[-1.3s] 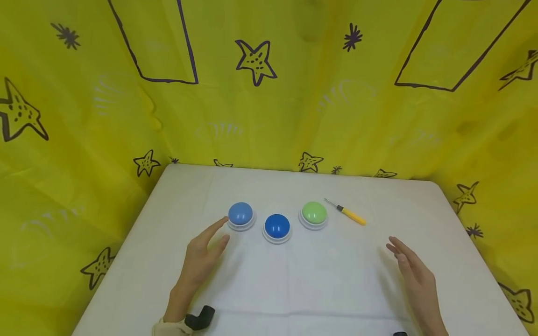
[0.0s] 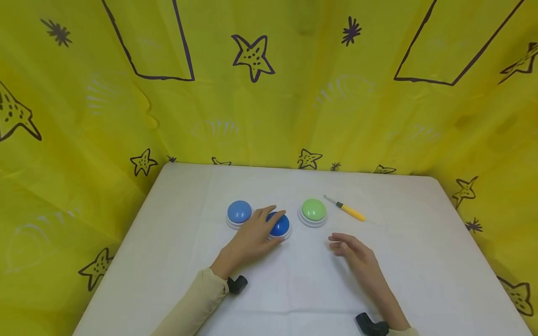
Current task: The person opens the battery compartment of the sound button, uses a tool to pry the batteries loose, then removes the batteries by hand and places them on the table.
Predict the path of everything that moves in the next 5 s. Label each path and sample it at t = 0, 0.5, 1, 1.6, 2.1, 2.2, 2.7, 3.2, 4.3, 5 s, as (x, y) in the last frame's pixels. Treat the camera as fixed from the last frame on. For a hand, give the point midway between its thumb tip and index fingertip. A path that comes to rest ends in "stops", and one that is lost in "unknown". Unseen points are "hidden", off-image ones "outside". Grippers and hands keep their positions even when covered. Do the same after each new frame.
left hand: (288, 226) (290, 227) (287, 213) (284, 210) (283, 210) (283, 210) (281, 211) (281, 212) stops
right hand: (341, 241) (324, 239) (311, 234) (300, 228) (292, 230) (291, 230) (291, 228) (292, 228) (291, 230) (290, 232)

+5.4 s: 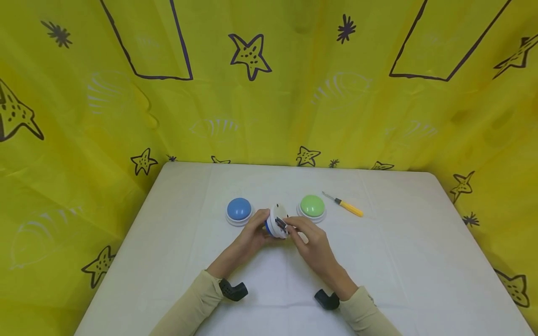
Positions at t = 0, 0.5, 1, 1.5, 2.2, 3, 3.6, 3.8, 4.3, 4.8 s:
dark blue sound button with white base: (277, 221) (278, 224) (277, 224) (273, 225) (258, 222) (253, 221) (253, 221) (252, 220) (256, 220) (258, 221)
black and copper battery: hidden hidden hidden (278, 225) (261, 222) (255, 221) (255, 221) (254, 221) (257, 221) (259, 222)
left hand: (277, 212) (279, 214) (278, 214) (275, 214) (256, 209) stops
right hand: (290, 227) (295, 223) (297, 222) (296, 221) (292, 215) (288, 221) (289, 221) (290, 219) (308, 210) (338, 200)

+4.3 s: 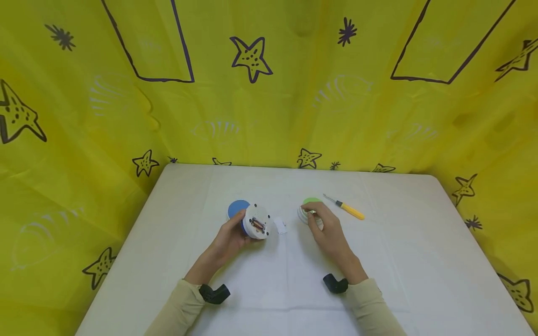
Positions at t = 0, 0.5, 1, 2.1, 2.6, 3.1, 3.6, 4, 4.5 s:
dark blue sound button with white base: (256, 222) (258, 223) (260, 224) (261, 223) (261, 218) (264, 213) (268, 213) (270, 215) (270, 218)
yellow-handled screwdriver: (345, 206) (345, 206) (344, 207) (348, 207) (349, 203) (332, 209) (316, 213) (310, 216) (308, 219)
black and copper battery: (258, 223) (260, 224) (263, 226) (262, 224) (262, 220) (265, 216) (270, 216) (272, 218) (272, 221)
left hand: (253, 210) (253, 210) (256, 212) (256, 210) (258, 206) (260, 202) (264, 202) (266, 203) (266, 206)
right hand: (309, 212) (339, 203) (353, 207) (360, 210) (361, 207) (344, 212) (330, 216) (325, 221) (321, 224)

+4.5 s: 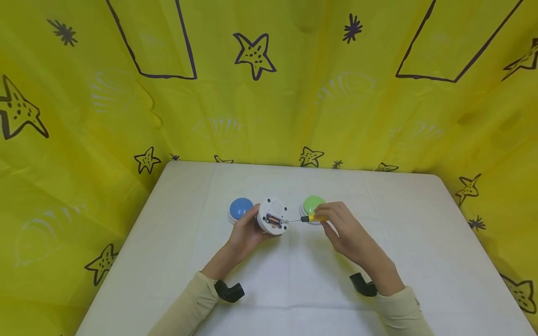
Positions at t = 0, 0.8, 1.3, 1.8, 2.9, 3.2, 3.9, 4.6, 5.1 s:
yellow-handled screwdriver: (310, 218) (312, 224) (311, 228) (308, 231) (315, 230) (314, 229) (312, 234) stops
right hand: (323, 223) (318, 228) (316, 232) (313, 236) (321, 235) (319, 232) (317, 238) stops

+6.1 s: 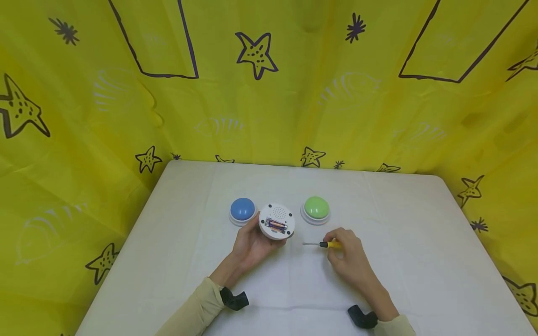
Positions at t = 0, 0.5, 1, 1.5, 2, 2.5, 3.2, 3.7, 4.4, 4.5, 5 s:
yellow-handled screwdriver: (330, 245) (334, 247) (335, 246) (335, 246) (334, 245) (332, 244) (322, 245) (309, 245) (304, 238) (303, 238) (296, 234)
black and copper battery: (277, 223) (276, 224) (276, 224) (276, 224) (277, 226) (279, 225) (283, 219) (286, 219) (286, 216) stops
right hand: (334, 246) (337, 249) (337, 248) (336, 246) (336, 248) (332, 244) (321, 244) (309, 244) stops

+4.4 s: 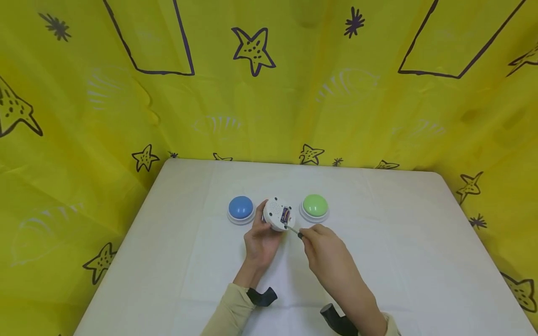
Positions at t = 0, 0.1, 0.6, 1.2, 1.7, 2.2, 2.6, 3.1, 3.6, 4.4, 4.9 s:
dark blue sound button with white base: (280, 214) (280, 214) (278, 213) (277, 213) (276, 212) (273, 212) (271, 211) (271, 210) (272, 211) (275, 219) (279, 228)
yellow-handled screwdriver: (303, 237) (301, 237) (294, 233) (293, 237) (293, 237) (301, 242) (309, 241) (315, 244) (314, 247) (334, 251) (334, 251)
left hand: (273, 213) (273, 213) (272, 212) (270, 211) (268, 210) (265, 209) (263, 208) (264, 207) (264, 207) (269, 210) (276, 216)
right hand: (306, 239) (305, 239) (304, 240) (299, 243) (297, 239) (305, 238) (314, 242) (323, 249) (323, 252) (306, 243) (286, 242)

